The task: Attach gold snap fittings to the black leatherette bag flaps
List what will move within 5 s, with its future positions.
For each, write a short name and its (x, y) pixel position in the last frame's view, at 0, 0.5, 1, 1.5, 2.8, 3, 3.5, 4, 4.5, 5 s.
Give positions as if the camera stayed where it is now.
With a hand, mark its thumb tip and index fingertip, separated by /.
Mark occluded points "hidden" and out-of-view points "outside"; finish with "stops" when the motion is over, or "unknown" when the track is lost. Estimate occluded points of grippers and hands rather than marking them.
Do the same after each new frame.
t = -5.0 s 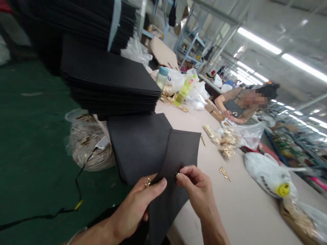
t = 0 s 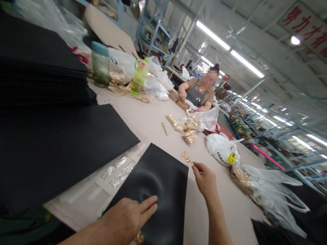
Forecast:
black leatherette flap: (153, 196) (156, 196) (158, 197) (159, 192) (156, 189) (155, 186) (231, 238) (237, 235) stops
black leatherette flap: (56, 150) (56, 150) (56, 150) (56, 150) (56, 150) (56, 150) (56, 150) (56, 150) (56, 150) (53, 160)
handful of gold snap fittings: (139, 238) (142, 238) (142, 241) (142, 242) (141, 237) (139, 235) (140, 226) (117, 226) outside outside
gold snap cap: hidden hidden (184, 173) (161, 202) (159, 200) (156, 197) outside hidden hidden hidden
gold snap post: hidden hidden hidden hidden hidden hidden hidden hidden (75, 147) (50, 173)
left hand: (134, 234)/(158, 208) (138, 238)/(157, 211) (143, 240)/(155, 215) (142, 240)/(153, 216) (139, 229)/(151, 225) (142, 222)/(155, 224) (144, 225)/(154, 214) (119, 225)/(125, 225) outside outside
right hand: (194, 165)/(192, 163) (189, 163)/(188, 164) (180, 172)/(181, 172) (157, 202)/(156, 204) (174, 188)/(178, 184) (181, 202)/(183, 191) (237, 238)/(237, 230) (119, 228)/(110, 233) (77, 145)/(75, 146) (52, 173)/(50, 174)

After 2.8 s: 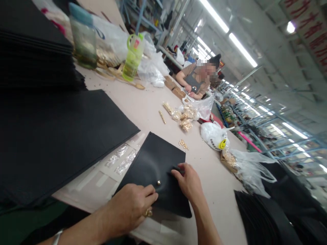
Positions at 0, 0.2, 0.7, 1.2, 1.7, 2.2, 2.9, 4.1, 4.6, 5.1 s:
black leatherette flap: (156, 174) (154, 171) (217, 205) (224, 204) stops
black leatherette flap: (56, 140) (56, 140) (56, 140) (56, 140) (56, 140) (49, 152) (54, 145) (76, 172) (135, 175) (155, 181)
handful of gold snap fittings: (148, 212) (146, 212) (148, 205) (127, 206) outside outside outside hidden (94, 196) (116, 215)
gold snap cap: (158, 182) (156, 180) (222, 216) hidden hidden hidden hidden hidden (230, 218) (230, 218)
gold snap post: hidden hidden hidden hidden (71, 138) (47, 165) (43, 137) (103, 163) (142, 180) hidden
left hand: (146, 207)/(155, 203) (147, 202)/(158, 201) (151, 203)/(159, 194) (128, 206)/(134, 205) outside outside outside/(2, 148) (64, 176)/(29, 213) (129, 195)/(133, 189) (134, 208)/(161, 188)
right hand: (174, 172)/(177, 168) (180, 182)/(181, 174) (224, 204)/(224, 199) (131, 208)/(123, 213) (72, 136)/(70, 137) (50, 165)/(47, 166) (33, 137)/(51, 138) (103, 163)/(107, 164) (144, 176)/(151, 174) (181, 172)/(179, 167)

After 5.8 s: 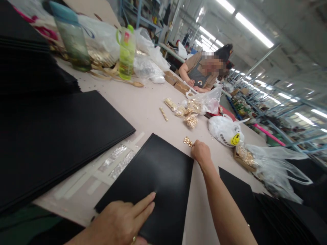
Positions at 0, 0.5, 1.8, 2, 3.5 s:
black leatherette flap: (153, 187) (152, 188) (151, 183) (166, 186) (216, 189)
handful of gold snap fittings: (134, 240) hidden hidden (158, 242) (78, 220)
gold snap cap: hidden (160, 192) (157, 192) (172, 197) hidden
left hand: (135, 242)/(154, 208) outside/(154, 210) unknown
right hand: (197, 146)/(195, 145) (162, 190)/(161, 191) (161, 232)/(159, 206) (185, 215)/(177, 206) (93, 220)/(65, 229)

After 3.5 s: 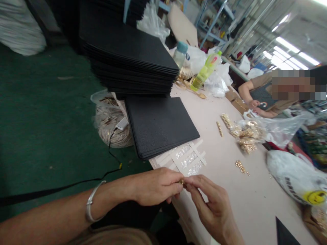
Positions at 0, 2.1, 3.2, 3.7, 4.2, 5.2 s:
black leatherette flap: (158, 125) (158, 125) (166, 149) (165, 154) (160, 155) (201, 193)
handful of gold snap fittings: (181, 182) hidden (110, 144) (125, 163) (126, 152) hidden
gold snap post: hidden hidden (158, 141) (157, 149) (159, 150) hidden
left hand: (182, 189)/(180, 201) (166, 188)/(170, 197) (129, 137)/(126, 143) (146, 160)/(151, 153) (146, 150)/(139, 162) (193, 214)/(214, 209)
right hand: (191, 188)/(183, 184) (178, 183)/(173, 186) (162, 139)/(159, 143) (156, 148)/(156, 149) (158, 148)/(161, 149) unknown

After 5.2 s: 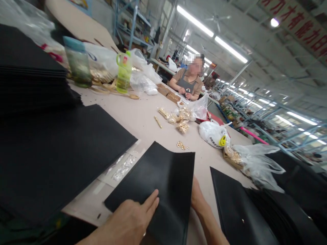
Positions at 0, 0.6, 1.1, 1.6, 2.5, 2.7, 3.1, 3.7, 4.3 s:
black leatherette flap: (158, 191) (157, 189) (156, 187) (155, 189) (150, 188) (150, 183) (185, 186) (236, 208) (226, 235)
handful of gold snap fittings: hidden hidden hidden hidden hidden hidden (155, 230) (145, 225) (143, 222)
gold snap cap: hidden hidden (187, 151) (154, 196) (153, 195) (151, 194) (195, 197) (244, 222) outside

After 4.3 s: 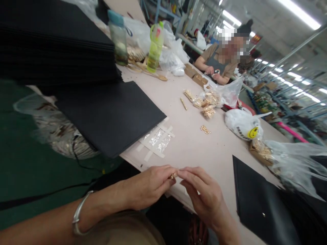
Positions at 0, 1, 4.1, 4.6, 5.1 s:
black leatherette flap: (113, 116) (113, 116) (174, 160) stops
handful of gold snap fittings: (173, 176) (57, 149) hidden hidden hidden
gold snap cap: hidden hidden hidden (203, 143) (178, 164)
left hand: (175, 180)/(178, 186) (77, 138)/(83, 136) (168, 181)/(178, 173) (174, 181)/(178, 176) (174, 183)/(177, 176)
right hand: (186, 183)/(175, 173) (128, 117)/(131, 113) (211, 131)/(209, 131) (204, 144)/(202, 143) (182, 165)/(180, 164)

